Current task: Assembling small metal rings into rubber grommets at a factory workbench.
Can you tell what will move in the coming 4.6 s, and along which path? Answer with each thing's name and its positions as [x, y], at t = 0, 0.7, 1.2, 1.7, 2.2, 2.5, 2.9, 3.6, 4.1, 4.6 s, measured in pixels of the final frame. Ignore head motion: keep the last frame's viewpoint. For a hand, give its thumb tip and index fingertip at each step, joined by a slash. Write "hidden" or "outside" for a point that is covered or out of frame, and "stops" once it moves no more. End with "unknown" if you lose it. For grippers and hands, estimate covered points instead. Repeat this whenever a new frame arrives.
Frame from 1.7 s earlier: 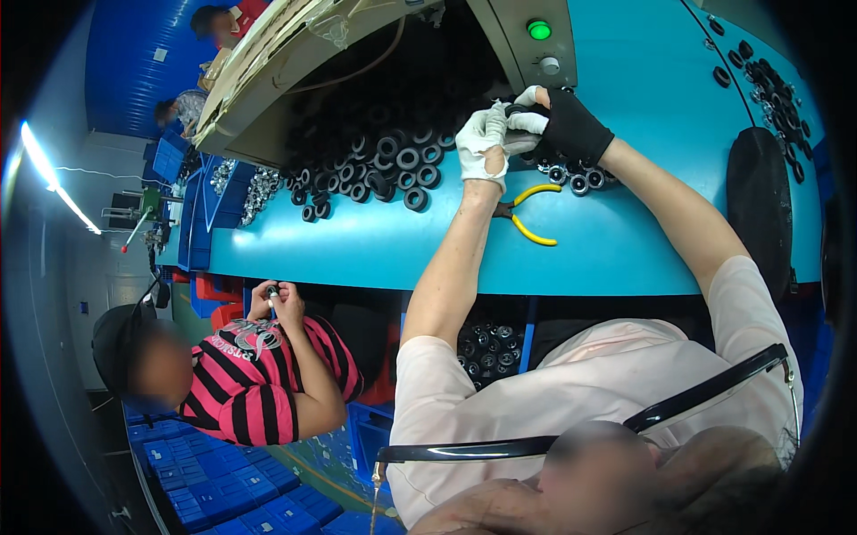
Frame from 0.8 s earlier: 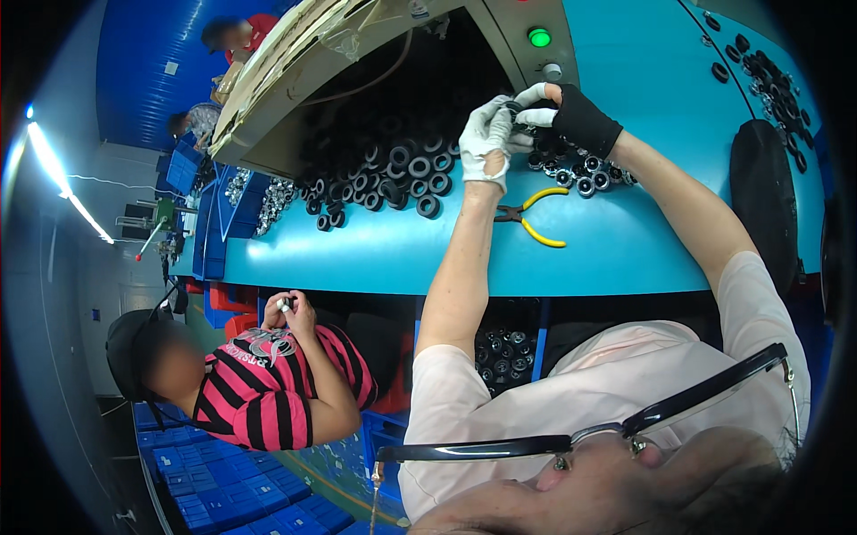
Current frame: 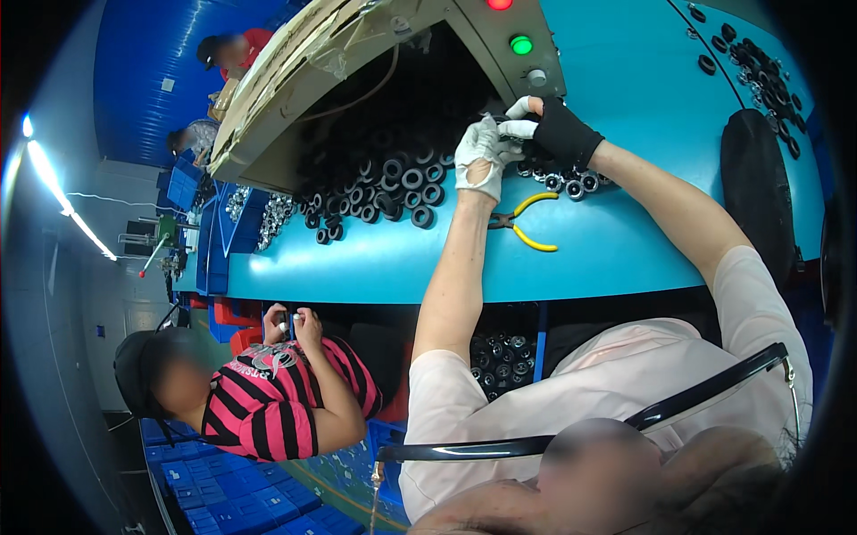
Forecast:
black rubber ring: hidden hidden hidden hidden [464, 100] [489, 123] [487, 125] [492, 141] [492, 135] [499, 138]
left hand: [487, 118]/[497, 123] [471, 352]/[465, 340] [444, 126]/[441, 114] [443, 42]/[434, 31] [460, 100]/[464, 93] [470, 129]/[487, 118] [469, 131]/[490, 119] [492, 140]/[493, 124] [469, 132]/[492, 129] [483, 135]/[496, 131]
right hand: [502, 131]/[505, 126] [512, 169]/[506, 153] [515, 172]/[521, 167] [530, 187]/[518, 176] [515, 125]/[507, 108] [511, 125]/[503, 108] [508, 128]/[503, 111] [504, 142]/[497, 127] [511, 132]/[503, 108] [505, 147]/[500, 132]

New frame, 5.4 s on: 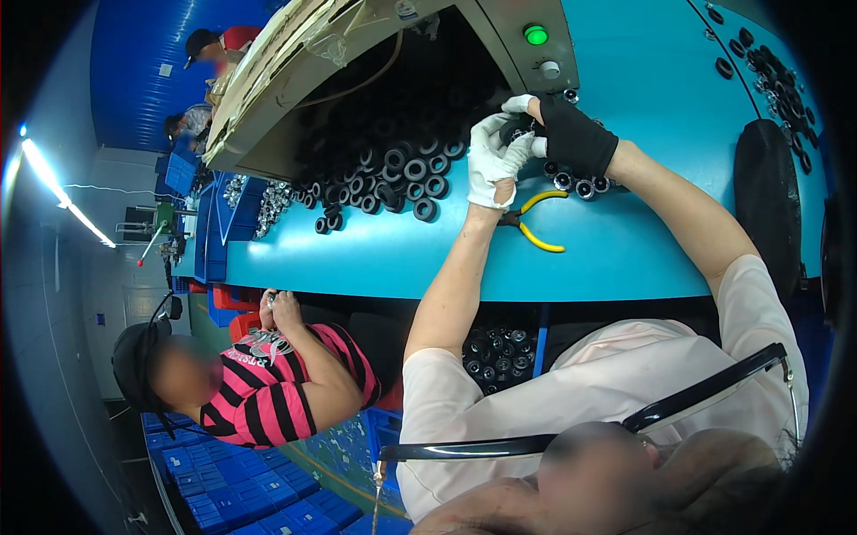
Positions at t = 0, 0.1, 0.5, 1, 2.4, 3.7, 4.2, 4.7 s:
black rubber ring: [516, 130] [517, 133] [519, 141] [515, 144] [512, 135] [475, 129] hidden hidden
chrome metal insert: [517, 135] [518, 137] hidden hidden hidden [477, 131] hidden hidden
left hand: [526, 137]/[501, 113] [527, 139]/[496, 109] [527, 141]/[517, 131] [525, 140]/[513, 136] [512, 133]/[503, 118] [456, 127]/[467, 127] [448, 352]/[444, 343] [423, 77]/[413, 58]
right hand: [523, 145]/[514, 119] [524, 146]/[514, 121] [521, 151]/[530, 135] [524, 152]/[529, 139] [519, 149]/[512, 124] [573, 91]/[567, 82] [576, 105]/[569, 92] [573, 93]/[565, 82]

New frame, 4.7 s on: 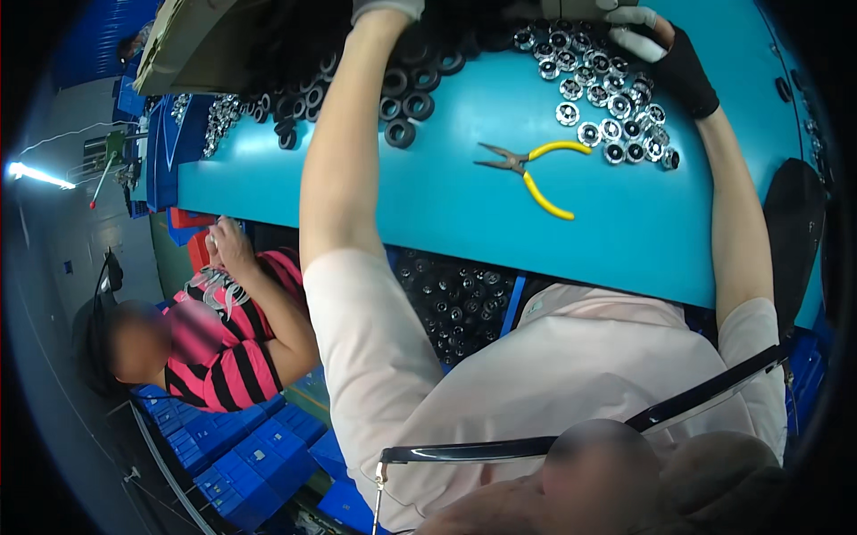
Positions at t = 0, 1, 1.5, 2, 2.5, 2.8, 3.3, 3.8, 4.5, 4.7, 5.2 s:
black rubber ring: hidden [555, 25] [553, 31] [552, 31] [547, 30] [545, 28] [554, 31] [555, 33] [554, 45] [559, 44] [573, 49]
chrome metal insert: hidden [613, 27] [589, 32] [583, 25] [580, 21] [579, 22] [567, 32] [567, 40] hidden hidden hidden
left hand: outside [529, 3]/outside [522, 13]/[534, 10] [529, 25]/[528, 10] [517, 18]/[548, 26] [520, 19]/[544, 24] [528, 22]/[546, 14] [557, 38]/[550, 22] [570, 50]/[550, 32] [564, 47]/[547, 32] [564, 45]/[558, 46]
right hand: [621, 34]/[613, 18] [612, 52]/[603, 29] [583, 47]/[575, 23] [579, 44]/[569, 17] [581, 36]/[576, 7] [583, 36]/[578, 6] [569, 47]/[562, 15] [569, 56]/[570, 10] [564, 74]/[585, 50] [561, 85]/[575, 39] [567, 75]/[573, 46]

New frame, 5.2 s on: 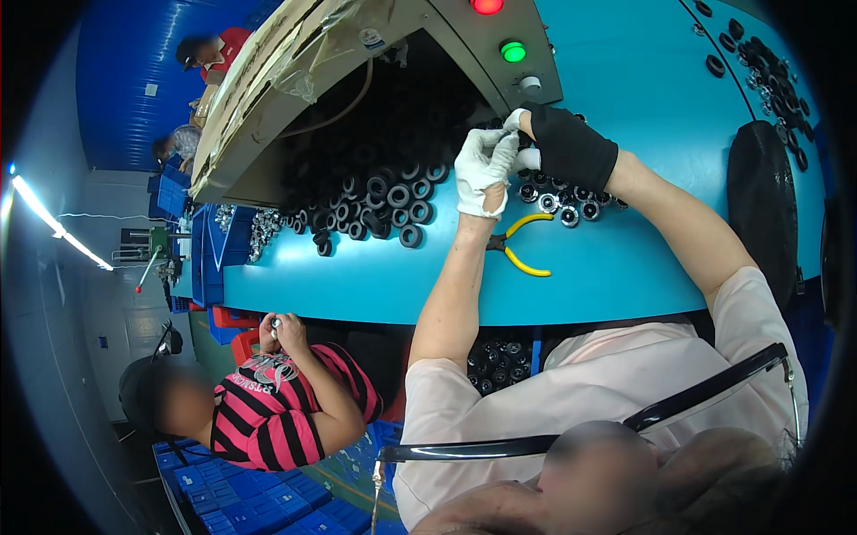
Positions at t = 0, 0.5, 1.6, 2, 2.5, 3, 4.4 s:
black rubber ring: [517, 138] [519, 138] [500, 135] [524, 121] [516, 130] [512, 131] hidden
left hand: [509, 138]/[507, 138] [499, 140]/[505, 139] [500, 135]/[490, 131] [509, 141]/[507, 118] [496, 135]/[509, 128] [488, 131]/[504, 129] [433, 96]/[431, 85]
right hand: [517, 161]/[516, 135] [514, 160]/[518, 135] [512, 157]/[497, 119] [515, 128]/[511, 118] [514, 147]/[505, 111] [516, 152]/[495, 120] [560, 132]/[550, 113]

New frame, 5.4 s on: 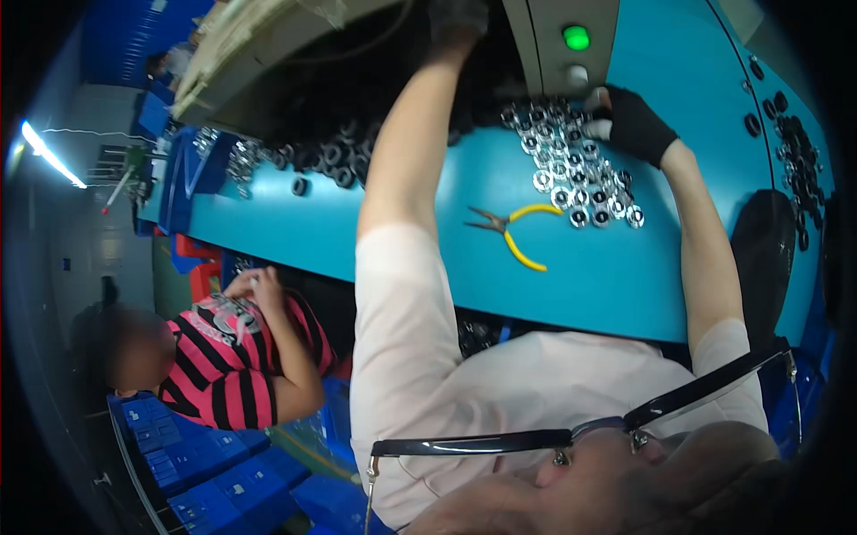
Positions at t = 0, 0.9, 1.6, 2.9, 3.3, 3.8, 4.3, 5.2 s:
black rubber ring: hidden [526, 105] [527, 113] [536, 122] [542, 129] [532, 131] [550, 125] [529, 125]
right hand: [591, 131]/[592, 114] [548, 126]/[548, 103] [547, 130]/[546, 106] [542, 134]/[547, 115] [542, 147]/[542, 116] [543, 148]/[545, 122] [546, 127]/[550, 121] [525, 149]/[517, 107]

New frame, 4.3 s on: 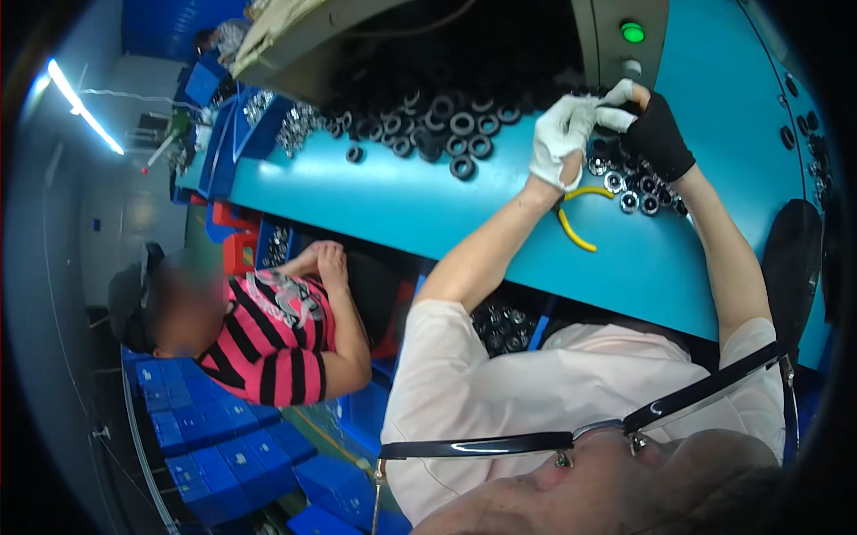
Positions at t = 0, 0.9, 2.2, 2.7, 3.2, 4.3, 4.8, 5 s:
black rubber ring: [603, 114] [584, 112] [600, 106] [583, 109] [535, 98] hidden hidden hidden
chrome metal insert: hidden hidden hidden [581, 111] [535, 99] hidden hidden hidden
black rubber ring: hidden hidden hidden hidden hidden hidden [527, 60] [569, 97]
chrome metal insert: hidden hidden hidden hidden hidden [585, 116] [597, 87] [598, 88]
left hand: [590, 110]/[594, 109] [575, 106]/[569, 105] [583, 112]/[583, 104] [562, 94]/[579, 106] [517, 97]/[530, 110] [454, 20]/outside [521, 53]/[516, 42] [561, 94]/[554, 76]
right hand: [599, 114]/[603, 110] [580, 132]/[574, 94] [591, 107]/[587, 100] [584, 126]/[574, 96] [608, 111]/[607, 107] [591, 130]/[579, 104] [597, 105]/[581, 80] [599, 101]/[585, 76]

